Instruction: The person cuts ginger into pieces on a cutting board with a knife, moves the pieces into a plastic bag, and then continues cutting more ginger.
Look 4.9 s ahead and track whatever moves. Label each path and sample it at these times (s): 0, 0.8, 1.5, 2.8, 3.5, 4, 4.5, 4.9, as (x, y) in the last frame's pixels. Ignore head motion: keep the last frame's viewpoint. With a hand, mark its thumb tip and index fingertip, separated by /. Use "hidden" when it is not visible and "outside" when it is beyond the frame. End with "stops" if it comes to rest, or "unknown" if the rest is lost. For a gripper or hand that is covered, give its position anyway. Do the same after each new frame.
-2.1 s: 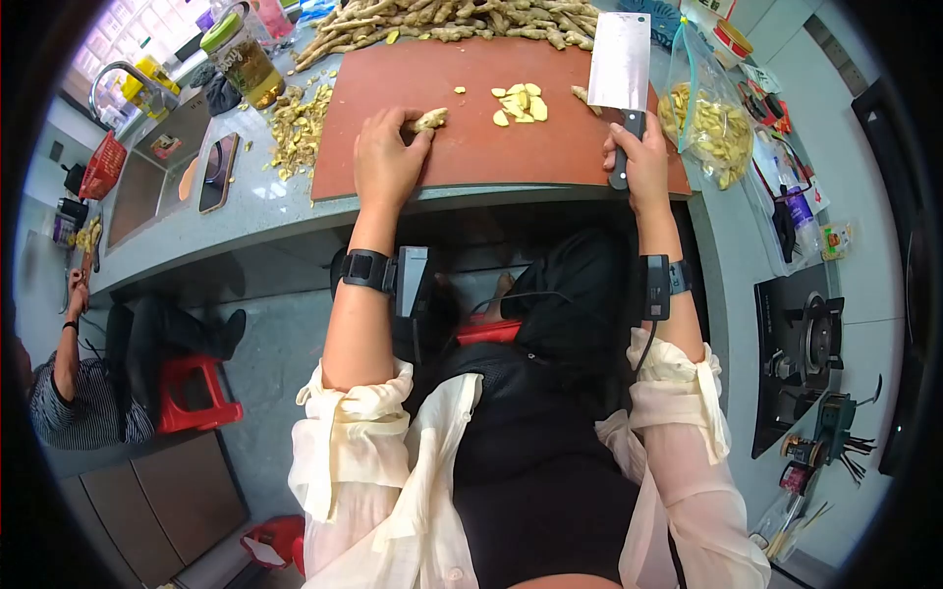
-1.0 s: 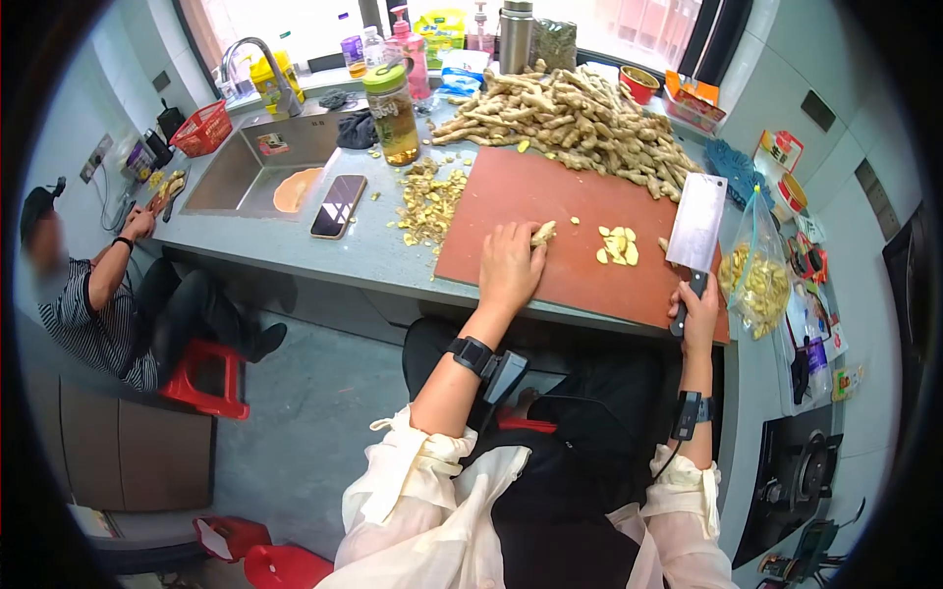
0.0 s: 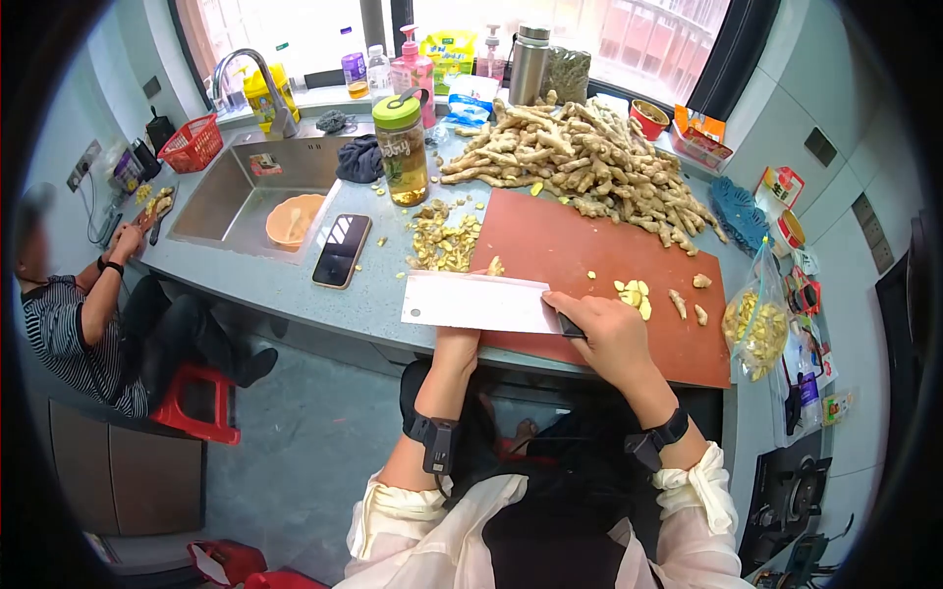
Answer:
steel cleaver with black handle: (495, 305) (486, 275) (461, 319) (452, 317) (443, 305) (444, 320) (457, 271) (449, 297)
small knob of ginger: (494, 268) (448, 297) hidden hidden hidden hidden (435, 296) (438, 294)
left hand: (480, 285)/(483, 273) (449, 303)/(443, 292) (435, 310)/(440, 295) (425, 310)/(432, 298) (424, 316)/(429, 302) (424, 320)/(427, 302) (426, 312)/(435, 297) (431, 310)/(435, 294)
right hand: (572, 332)/(555, 294) (554, 311)/(537, 280) (545, 340)/(518, 306) (527, 336)/(503, 304) (523, 328)/(499, 293) (523, 342)/(497, 306) (519, 320)/(504, 283) (528, 335)/(507, 299)

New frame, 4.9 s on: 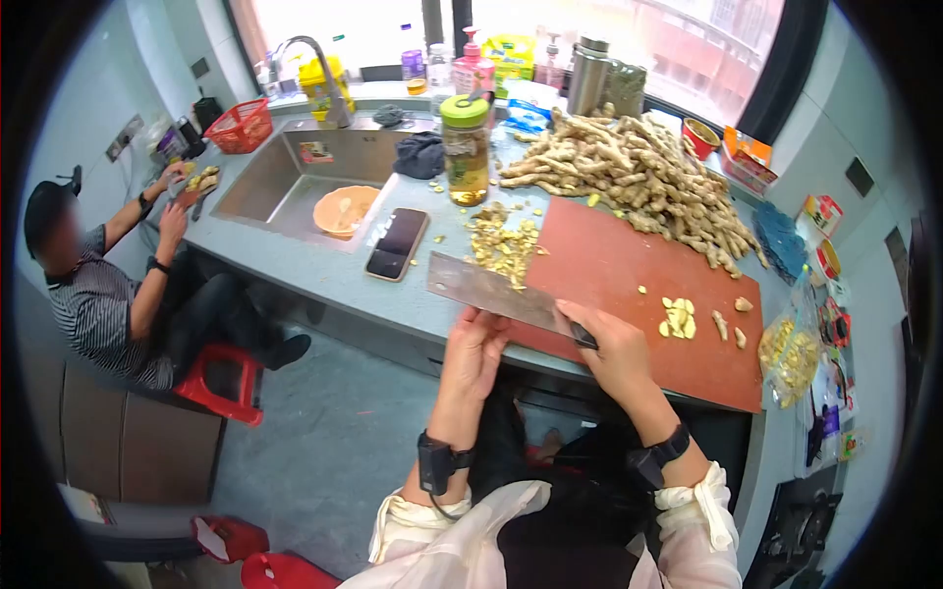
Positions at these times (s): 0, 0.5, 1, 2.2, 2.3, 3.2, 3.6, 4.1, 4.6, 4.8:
steel cleaver with black handle: (510, 299) (529, 292) (499, 330) (491, 332) (489, 332) (493, 329) (521, 266) (549, 250) (565, 256) (561, 260)
small knob of ginger: (497, 295) (501, 293) hidden hidden hidden hidden (486, 295) (514, 305) (531, 311) (534, 316)
left hand: (489, 311)/(493, 295) (494, 308)/(497, 282) (485, 308)/(483, 293) (470, 318)/(459, 309) (470, 318)/(460, 310) (465, 319)/(455, 309) (480, 310)/(474, 307) (504, 314)/(502, 302) (522, 318)/(523, 304) (525, 321)/(527, 307)
right hand: (583, 344)/(567, 306) (589, 336)/(577, 305) (582, 358)/(562, 322) (568, 340)/(543, 317) (569, 339)/(544, 316) (573, 343)/(547, 316) (562, 330)/(561, 299) (565, 321)/(560, 313) (577, 323)/(571, 314) (575, 327)/(570, 313)

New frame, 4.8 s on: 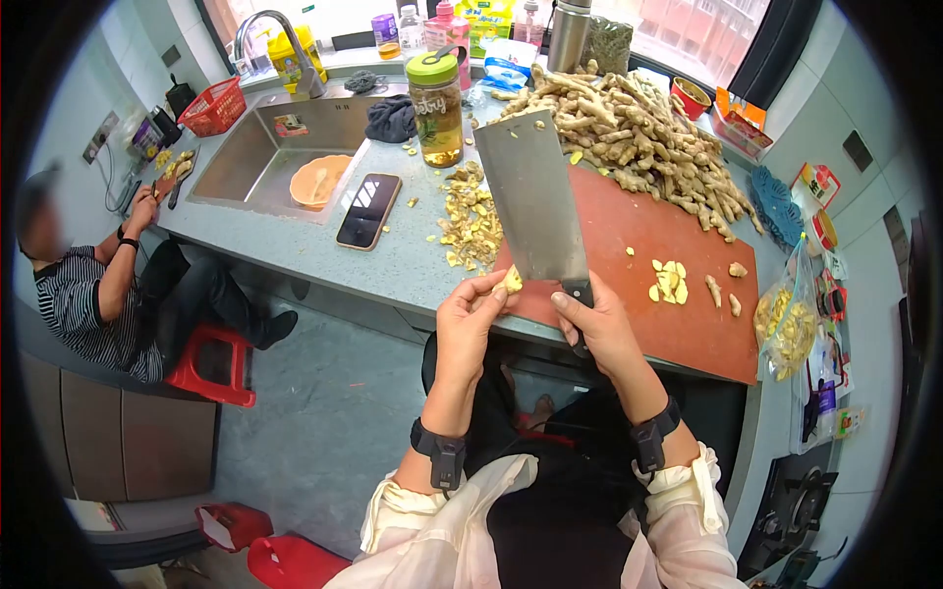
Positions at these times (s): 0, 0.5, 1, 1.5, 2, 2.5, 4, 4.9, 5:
steel cleaver with black handle: (538, 219) (564, 231) (574, 240) (569, 227) (574, 239) (573, 236) (605, 205) (632, 216) (634, 215)
small knob of ginger: (511, 281) (521, 279) (525, 275) (527, 279) (526, 272) (523, 272) (580, 294) (590, 281) (591, 281)
left hand: (502, 286)/(503, 271) (513, 287)/(513, 272) (519, 289)/(515, 271) (519, 286)/(520, 269) (522, 286)/(518, 267) (518, 284)/(517, 266) (562, 297)/(555, 296) (489, 254)/(486, 240) (519, 271)/(517, 264)
right hand: (555, 293)/(550, 277) (559, 295)/(552, 287) (566, 294)/(552, 287) (561, 298)/(559, 284) (571, 290)/(554, 284) (573, 288)/(556, 285) (572, 305)/(589, 272) (597, 287)/(602, 261) (596, 289)/(604, 259)

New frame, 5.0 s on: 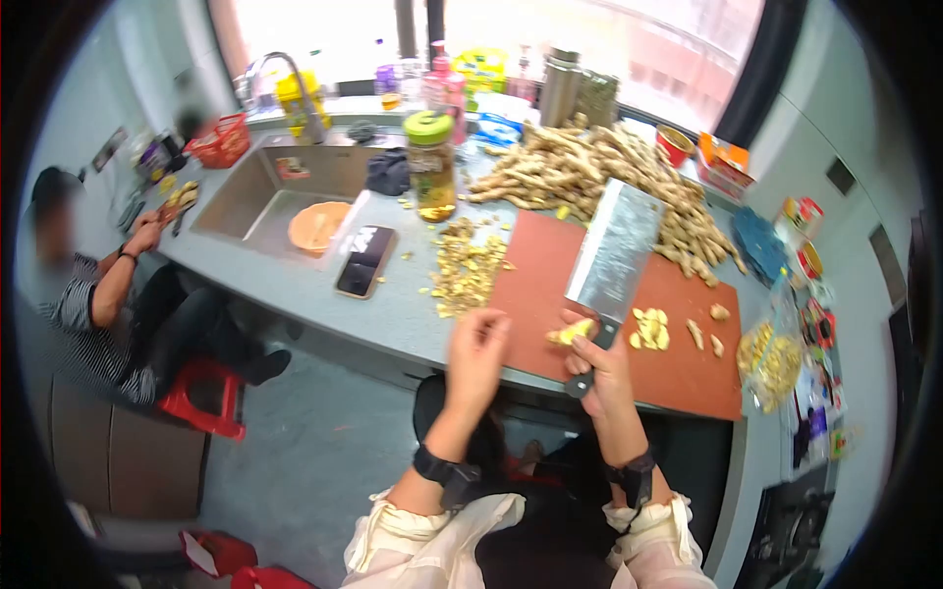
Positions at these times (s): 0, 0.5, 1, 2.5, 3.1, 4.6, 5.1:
steel cleaver with black handle: (611, 268) (603, 264) (559, 298) (608, 287) (598, 299) (465, 362) (462, 371)
small knob of ginger: (572, 331) (562, 331) (504, 319) (530, 335) (499, 315) (484, 313) (474, 318)
left hand: (504, 323)/(503, 316) (547, 330)/(552, 326) (499, 321)/(504, 308) (538, 341)/(525, 329) (508, 326)/(491, 309) (454, 337)/(472, 317) (439, 340)/(462, 322)
right hand: (576, 338)/(584, 310) (563, 351)/(582, 316) (576, 364)/(585, 332) (609, 349)/(616, 323) (602, 358)/(604, 341) (550, 392)/(528, 353) (547, 385)/(513, 350)

